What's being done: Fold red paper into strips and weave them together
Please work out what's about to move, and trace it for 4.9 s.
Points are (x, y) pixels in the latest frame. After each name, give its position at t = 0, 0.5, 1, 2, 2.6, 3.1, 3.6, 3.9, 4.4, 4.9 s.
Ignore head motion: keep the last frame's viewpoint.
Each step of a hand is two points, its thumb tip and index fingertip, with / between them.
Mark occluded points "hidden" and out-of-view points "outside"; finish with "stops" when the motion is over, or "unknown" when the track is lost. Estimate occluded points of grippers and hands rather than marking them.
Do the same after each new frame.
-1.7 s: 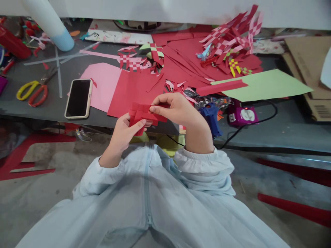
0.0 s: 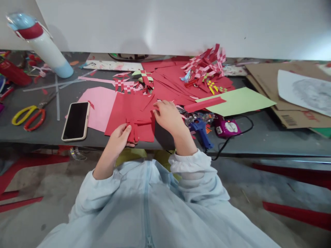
folded red paper strip: hidden (150, 98) (141, 93) hidden hidden (148, 155) (146, 146) (149, 139) (146, 139) (145, 137)
left hand: (134, 125)/(134, 127) (124, 129)/(123, 124) (118, 128)/(120, 123) (151, 160)/(165, 156) (151, 157)/(156, 151) (143, 154)/(143, 156) (131, 146)/(132, 146) (130, 144)/(131, 136) (134, 146)/(137, 138) (137, 148)/(137, 131)
right hand: (155, 111)/(153, 107) (149, 104)/(149, 99) (145, 105)/(137, 95) (143, 172)/(138, 171) (153, 162)/(150, 164) (148, 155)/(145, 156) (146, 149)/(143, 145) (151, 140)/(147, 138) (149, 140)/(146, 139) (150, 137)/(149, 139)

